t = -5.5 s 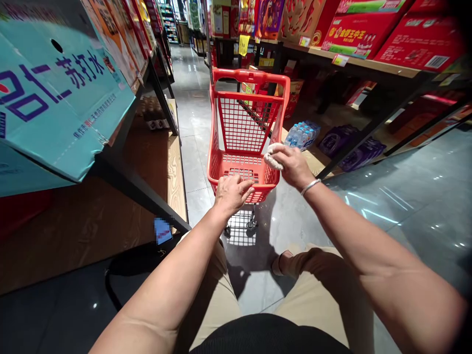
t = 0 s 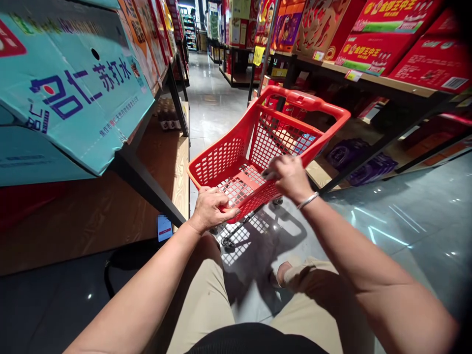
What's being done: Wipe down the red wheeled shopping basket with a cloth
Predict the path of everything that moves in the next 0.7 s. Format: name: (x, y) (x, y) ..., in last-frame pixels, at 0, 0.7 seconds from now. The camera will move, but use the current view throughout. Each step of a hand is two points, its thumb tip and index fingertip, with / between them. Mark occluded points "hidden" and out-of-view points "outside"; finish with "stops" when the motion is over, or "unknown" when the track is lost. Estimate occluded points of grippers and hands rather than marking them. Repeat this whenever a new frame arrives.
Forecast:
left hand: (238, 209)/(221, 213) (229, 203)/(220, 204)

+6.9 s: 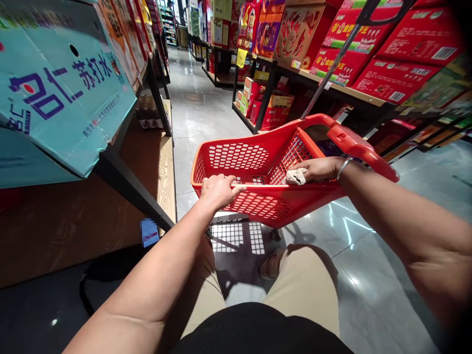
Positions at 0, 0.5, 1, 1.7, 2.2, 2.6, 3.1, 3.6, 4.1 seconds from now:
red wheeled shopping basket: (267, 179) (261, 177) (257, 175) (257, 167) (257, 169) (259, 168) (258, 169) (259, 169) (257, 171)
off-white cleaning cloth: hidden (283, 184) (307, 177) (293, 164) (353, 170) (255, 219) (307, 176) (251, 229) (334, 183)
left hand: (245, 185)/(234, 179) (232, 181)/(225, 176) (229, 181)/(224, 176) (269, 177)/(265, 177) (274, 178)/(269, 177) (274, 179)/(270, 177) (270, 180)/(269, 178) (270, 181)/(276, 170) (267, 185)/(270, 177)

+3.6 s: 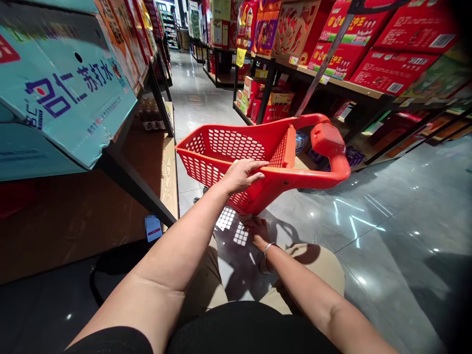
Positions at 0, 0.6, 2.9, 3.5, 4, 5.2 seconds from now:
red wheeled shopping basket: (252, 163) (249, 165) (247, 161) (246, 159) (245, 157) (235, 157)
off-white cleaning cloth: (247, 222) (317, 171) (270, 199) (319, 155) (313, 155) hidden
left hand: (262, 175)/(268, 164) (259, 178)/(262, 171) (271, 173)/(264, 161) (269, 170)/(261, 160) (267, 174)/(260, 162) (277, 186)/(260, 143)
right hand: (247, 226)/(244, 228) (296, 194)/(291, 185) (269, 190)/(275, 185) (306, 179)/(305, 160) (315, 163)/(311, 159) unknown

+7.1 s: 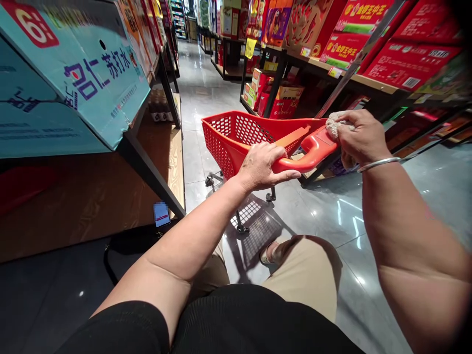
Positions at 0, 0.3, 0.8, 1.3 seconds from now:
off-white cleaning cloth: (336, 129) (316, 131) (337, 125) (341, 139)
right hand: (337, 128)/(332, 124) (312, 143)/(307, 142) (338, 121)/(334, 124) (337, 145)/(336, 140)

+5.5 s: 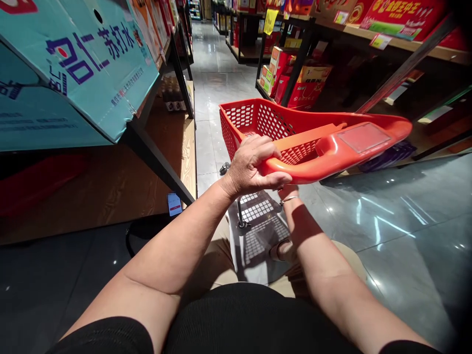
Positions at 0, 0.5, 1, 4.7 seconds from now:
red wheeled shopping basket: (279, 144) (277, 144) (278, 143) (248, 153)
left hand: (293, 185)/(275, 165) (291, 181)/(277, 163) (290, 171)/(309, 141) (305, 162)/(317, 138)

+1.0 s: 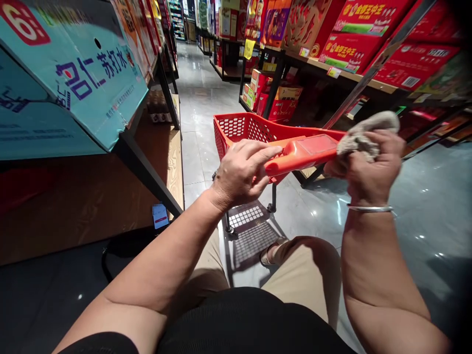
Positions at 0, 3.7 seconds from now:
red wheeled shopping basket: (257, 149) (233, 159)
left hand: (268, 171)/(280, 148) (280, 164)/(287, 145)

